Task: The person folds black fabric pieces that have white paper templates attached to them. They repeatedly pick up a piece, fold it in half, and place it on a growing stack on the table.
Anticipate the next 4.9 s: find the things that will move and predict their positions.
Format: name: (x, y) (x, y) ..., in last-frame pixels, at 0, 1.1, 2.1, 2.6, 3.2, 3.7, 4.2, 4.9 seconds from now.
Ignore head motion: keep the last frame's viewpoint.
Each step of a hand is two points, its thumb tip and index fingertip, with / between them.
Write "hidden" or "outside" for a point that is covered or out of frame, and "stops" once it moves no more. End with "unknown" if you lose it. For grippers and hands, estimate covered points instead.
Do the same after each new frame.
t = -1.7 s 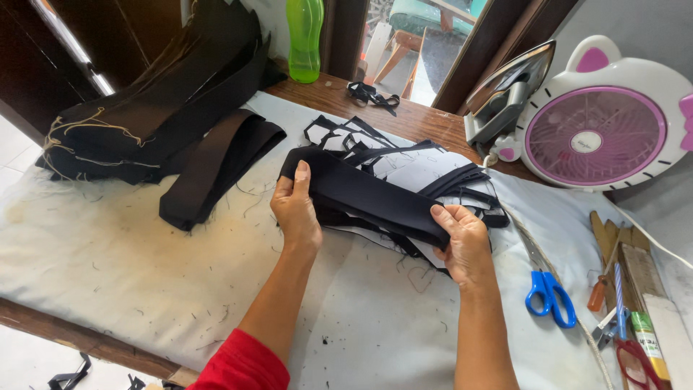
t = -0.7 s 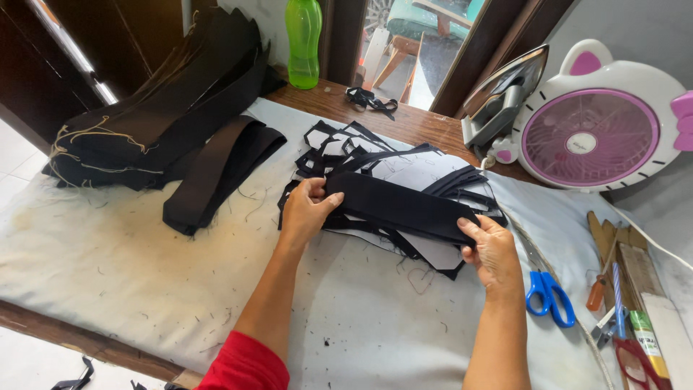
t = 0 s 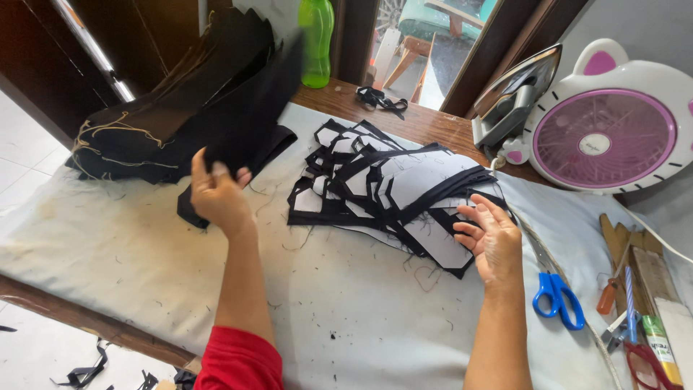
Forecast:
black fabric collar piece: (254, 114) (213, 143) stops
pile of black fabric pieces with white templates: (390, 197) (390, 197) (390, 197) (394, 188) (395, 196) (386, 253) stops
left hand: (216, 169)/(204, 150) (403, 211)/(397, 201) (368, 233)/(348, 221) (382, 198)/(388, 201) (398, 202)/(405, 206) (368, 262)/(396, 264) (374, 291)/(377, 301) (399, 248)/(409, 230)
right hand: (482, 204)/(477, 196) (398, 214)/(398, 213) (413, 217)/(414, 224) (403, 148)/(413, 154) (393, 163)/(398, 171) (403, 204)/(402, 198) (390, 234)/(395, 218) (390, 242)/(394, 216)

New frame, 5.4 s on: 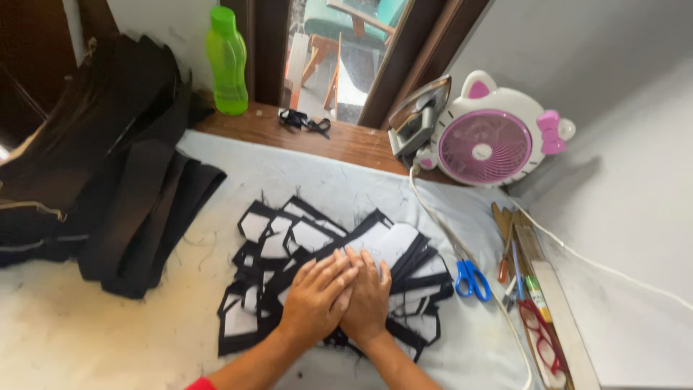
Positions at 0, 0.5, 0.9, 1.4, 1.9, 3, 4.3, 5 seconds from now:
black fabric collar piece with white template: hidden hidden hidden hidden hidden (353, 291) (361, 295) (367, 304)
left hand: (349, 288)/(357, 269) (328, 278)/(342, 259) (330, 275)/(345, 272) (346, 290)/(351, 282) (337, 303)/(334, 298) (335, 288)/(334, 271) (331, 261)/(317, 273) (349, 287)/(349, 296)
right hand: (335, 277)/(338, 252) (358, 288)/(356, 261) (377, 288)/(371, 265) (377, 289)/(369, 267) (372, 285)/(371, 266) (363, 281)/(352, 276) (351, 306)/(363, 283) (364, 303)/(368, 289)

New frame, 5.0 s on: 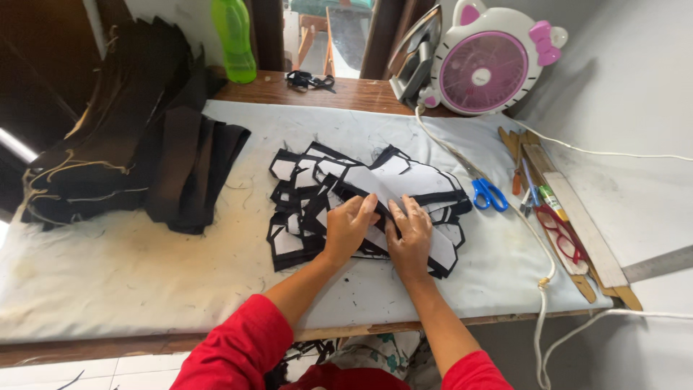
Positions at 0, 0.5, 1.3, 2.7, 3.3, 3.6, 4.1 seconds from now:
black fabric collar piece with white template: (392, 214) (397, 216) (379, 213) (374, 245) (385, 238) (390, 244) (390, 244)
left hand: (374, 198)/(375, 211) (350, 182)/(372, 175) (340, 174)/(342, 174) (362, 194)/(355, 194) (358, 204)/(354, 196) (360, 195)/(364, 188) (359, 203)/(367, 189)
right hand: (389, 217)/(390, 202) (386, 223)/(387, 207) (381, 217)/(395, 197) (373, 199)/(363, 193) (369, 206)/(370, 203) (361, 201)/(369, 198) (363, 212)/(362, 207)

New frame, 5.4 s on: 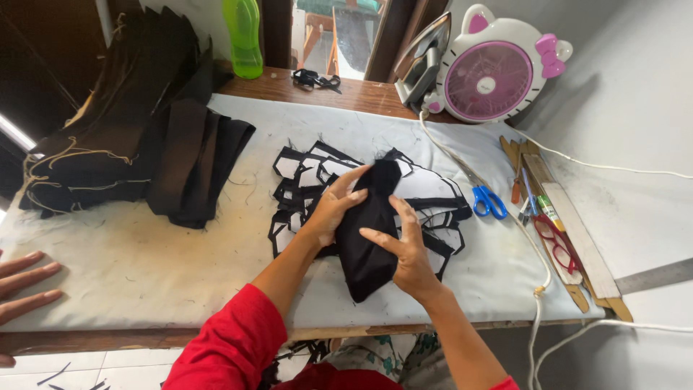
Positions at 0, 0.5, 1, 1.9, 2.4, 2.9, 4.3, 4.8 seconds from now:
black fabric collar piece with white template: (368, 236) (376, 251) (373, 266) (383, 247) (382, 252) (383, 253) (351, 230) (358, 198)
left hand: (362, 191)/(362, 165) (375, 208)/(382, 179) (363, 204)/(374, 184) (361, 192)/(369, 196) (380, 214)/(380, 210) (381, 219)/(383, 205) (310, 163)/(320, 159) (300, 165)/(301, 169)
right hand: (365, 249)/(362, 229) (396, 203)/(393, 195) (390, 213)/(379, 199) (393, 195)/(391, 202) (386, 202)/(382, 208) (387, 200)/(380, 204) (363, 268)/(362, 249) (406, 243)/(412, 217)

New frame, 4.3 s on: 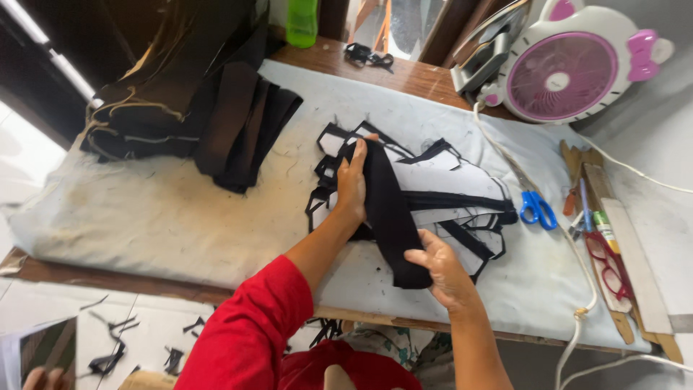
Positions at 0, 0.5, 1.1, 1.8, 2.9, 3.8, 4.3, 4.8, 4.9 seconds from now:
black fabric collar piece with white template: (390, 214) (402, 181) (407, 169) (412, 175) (392, 139) (265, 116) stops
black fabric collar piece with white template: (446, 184) (446, 184) (446, 184) (446, 184) (446, 184) (446, 184) (446, 184) (427, 185) (434, 182)
left hand: (362, 139)/(371, 136) (349, 140)/(348, 144) (347, 148)/(350, 150) (366, 152)/(362, 142) (340, 146)/(350, 138) unknown
right hand: (400, 255)/(401, 235) (448, 237)/(458, 210) (459, 179)/(472, 162) (482, 190)/(482, 169) (499, 185)/(491, 175) (510, 173)/(499, 170) (520, 176)/(501, 174) (479, 178)/(478, 176) (479, 177)/(480, 176)

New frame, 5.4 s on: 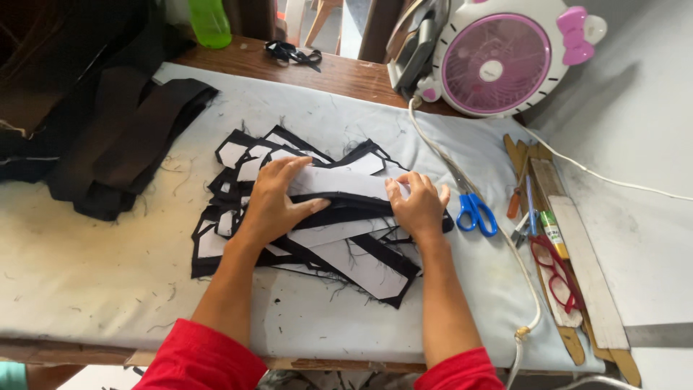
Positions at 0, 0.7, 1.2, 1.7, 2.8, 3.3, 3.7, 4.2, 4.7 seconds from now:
black fabric collar piece with white template: (349, 188) (331, 183) (340, 256) (307, 264) (313, 256) (296, 263) (298, 260) (293, 266) (328, 257)
left hand: (325, 206)/(310, 158) (279, 169)/(239, 132) (318, 180)/(319, 167) (309, 173)/(293, 185) (355, 179)/(355, 172) (335, 179)/(329, 175) (343, 182)/(336, 173) (339, 191)/(325, 185) (346, 198)/(343, 178)
right hand: (386, 181)/(397, 184) (352, 208)/(371, 184) (321, 244)/(325, 187) (343, 185)/(350, 178) (366, 174)/(371, 171) (344, 184)/(341, 182) (343, 188)/(331, 174) (341, 211)/(332, 197) (363, 199)/(363, 201)

